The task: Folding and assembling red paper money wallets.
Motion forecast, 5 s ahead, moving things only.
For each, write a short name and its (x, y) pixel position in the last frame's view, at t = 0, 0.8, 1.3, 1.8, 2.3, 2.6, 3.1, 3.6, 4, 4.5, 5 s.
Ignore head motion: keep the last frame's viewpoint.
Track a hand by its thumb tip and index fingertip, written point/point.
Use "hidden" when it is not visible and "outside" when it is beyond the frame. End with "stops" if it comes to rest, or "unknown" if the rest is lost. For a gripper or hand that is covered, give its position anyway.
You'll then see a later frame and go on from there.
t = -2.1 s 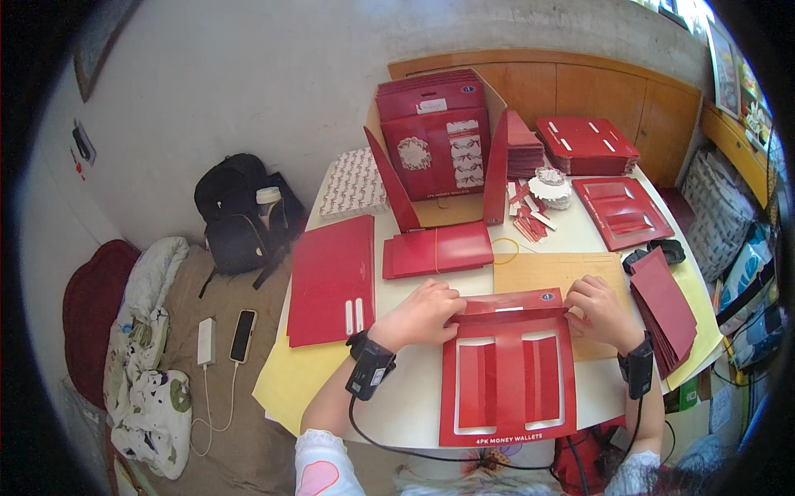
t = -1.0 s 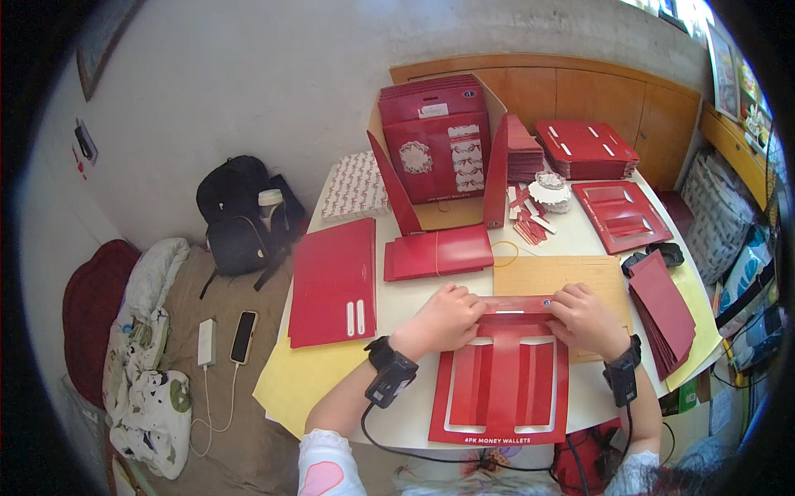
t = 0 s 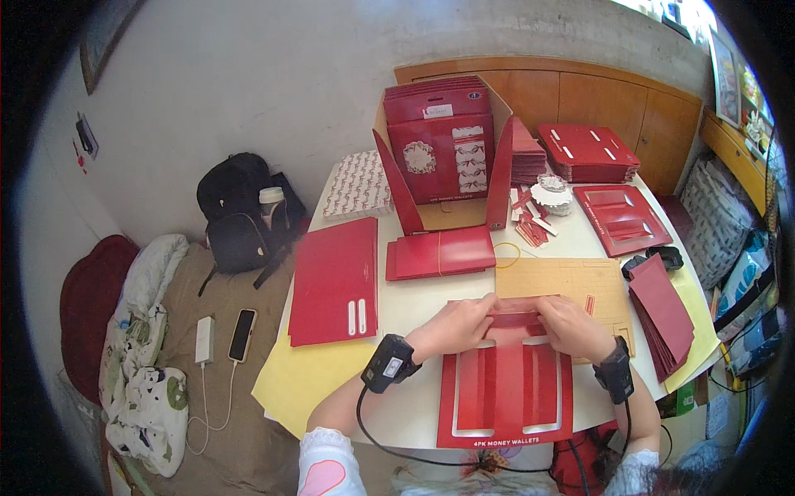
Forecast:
left hand: (489, 322)/(492, 309) (496, 349)/(507, 312) (492, 350)/(505, 319) (492, 338)/(500, 305) (479, 334)/(482, 305) (465, 328)/(476, 300) (466, 329)/(475, 303) (467, 332)/(473, 309) (470, 333)/(474, 312) (471, 336)/(474, 315) (490, 340)/(496, 314)
right hand: (546, 325)/(534, 310) (533, 346)/(527, 313) (530, 349)/(522, 319) (537, 333)/(536, 309) (543, 340)/(541, 310) (542, 339)/(543, 311) (544, 339)/(545, 314) (545, 339)/(546, 318) (547, 341)/(547, 319) (548, 341)/(544, 318) (533, 341)/(531, 314)

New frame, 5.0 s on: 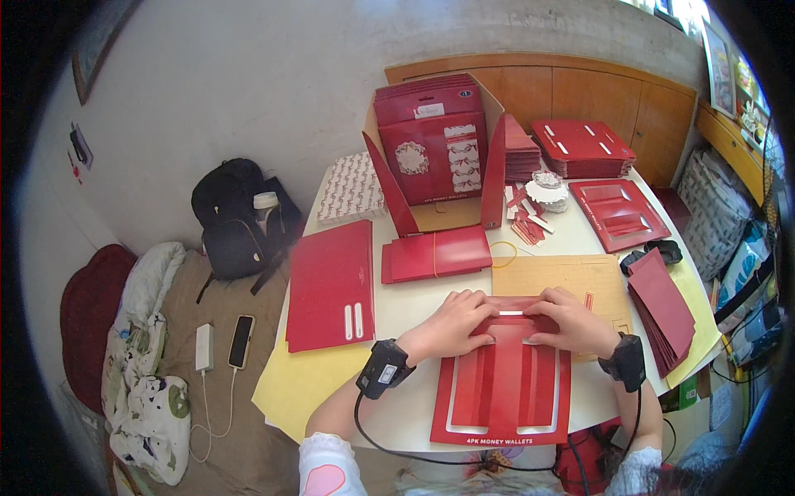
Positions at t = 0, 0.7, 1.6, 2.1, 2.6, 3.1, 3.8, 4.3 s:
left hand: (489, 340)/(495, 314) (489, 343)/(496, 320) (456, 336)/(453, 320) (454, 341)/(452, 329) (468, 343)/(459, 331) (491, 341)/(485, 327) (489, 330)/(487, 326) (473, 329)/(470, 326)
right hand: (532, 340)/(530, 314) (529, 342)/(530, 320) (556, 339)/(558, 317) (554, 337)/(558, 322) (551, 338)/(556, 326) (529, 339)/(535, 327) (529, 330)/(532, 325) (539, 328)/(542, 324)

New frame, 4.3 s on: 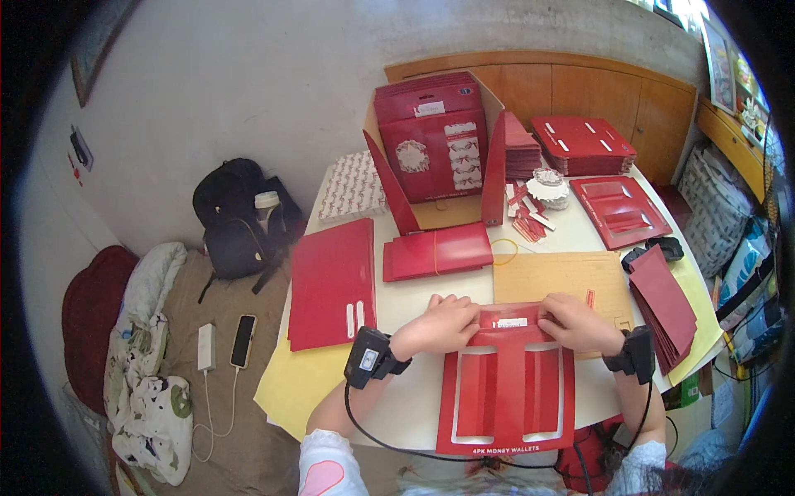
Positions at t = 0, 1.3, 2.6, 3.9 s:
red money wallet packaging sleeve: (508, 378) (508, 378) (506, 362) (499, 368)
left hand: (475, 326)/(472, 323) (450, 331)/(447, 329) (458, 312)/(450, 305) (465, 310)/(462, 303)
right hand: (541, 325)/(544, 321) (561, 321)/(562, 319) (566, 308)/(568, 302) (549, 320)/(554, 308)

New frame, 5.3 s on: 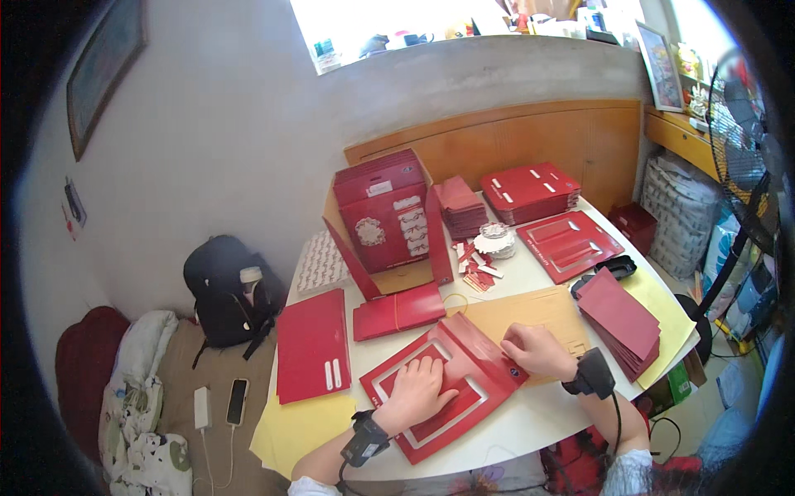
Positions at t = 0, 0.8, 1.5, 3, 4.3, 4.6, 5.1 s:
red money wallet packaging sleeve: (445, 384) (437, 392) (430, 387) (413, 396) stops
glossy red money wallet cards: hidden hidden hidden (412, 307) (452, 298) (465, 291) (471, 321)
left hand: (454, 393)/(437, 365) (418, 411)/(399, 376) (420, 404)/(404, 372) (408, 331)/(405, 307) (414, 333)/(409, 308) (417, 332)/(413, 307) (439, 329)/(405, 284)
right hand: (504, 344)/(507, 342) (500, 348)/(508, 347) (502, 349)/(509, 347) (460, 314)/(452, 304) (496, 301)/(483, 292) (518, 294)/(504, 285) (516, 305)/(514, 301)

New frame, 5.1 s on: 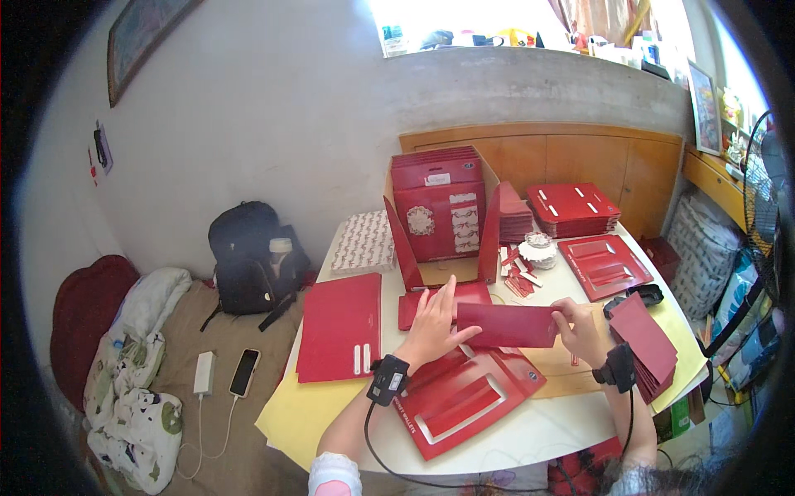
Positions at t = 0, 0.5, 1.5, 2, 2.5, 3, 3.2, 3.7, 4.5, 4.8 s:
glossy red money wallet cards: (507, 325) (504, 313) (507, 351) (507, 357) (507, 358) (507, 360) (507, 359) (506, 353) (499, 350) (508, 358)
matte dark red envelopes: (645, 337) (645, 337) (645, 337) (645, 337) (641, 339) (645, 339) (645, 339) (626, 327) (555, 325) (538, 328)
left hand: (476, 328)/(451, 278) (472, 319)/(440, 289) (489, 328)/(491, 324) (490, 335)/(491, 329) (490, 337)/(491, 331) (490, 338)/(492, 331) (491, 338)/(491, 332) (485, 327)/(487, 322) (478, 320)/(471, 300) (490, 331)/(500, 327)
right hand: (553, 315)/(551, 312) (550, 318)/(549, 314) (606, 335)/(618, 312) (633, 317)/(626, 298) (615, 325)/(626, 322) (614, 327)/(617, 323) (615, 325)/(617, 321) (601, 305)/(605, 302) (569, 278)/(573, 280) (539, 289)/(546, 288)

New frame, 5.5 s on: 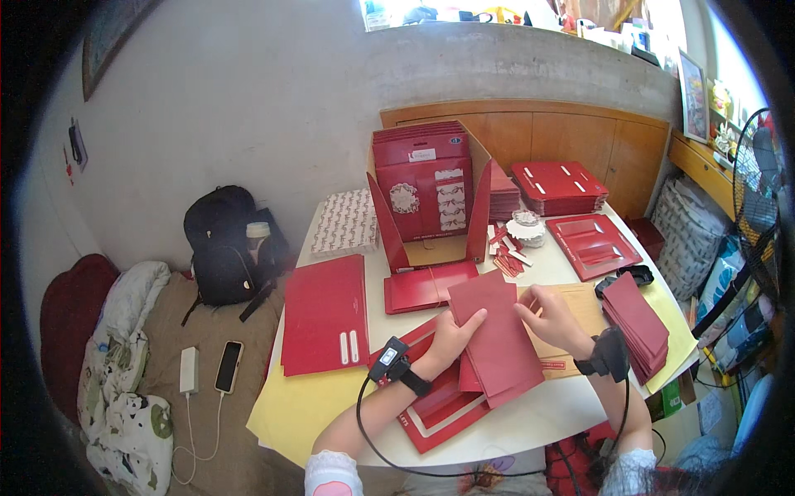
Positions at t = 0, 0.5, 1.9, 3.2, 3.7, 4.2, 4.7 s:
rubber-banded bundle of red cards: (430, 286) (430, 286) (430, 286) (436, 289) (435, 284) (449, 285) (449, 328)
glossy red money wallet cards: (471, 366) (476, 342) hidden hidden hidden hidden hidden
matte dark red envelopes: (496, 337) (506, 310) (497, 305) (498, 310) (502, 300) (509, 295) (497, 306)
left hand: (483, 313)/(483, 303) (461, 301)/(458, 285) (484, 300)/(480, 289) (432, 310)/(434, 280) (435, 299)/(433, 287) (434, 279)/(431, 273) (455, 301)/(470, 282)
right hand: (516, 304)/(518, 292) (523, 304)/(523, 309) (513, 317)/(522, 289) (515, 316)/(517, 303) (519, 302)/(520, 293) (522, 301)/(520, 294) (518, 311)/(524, 307)

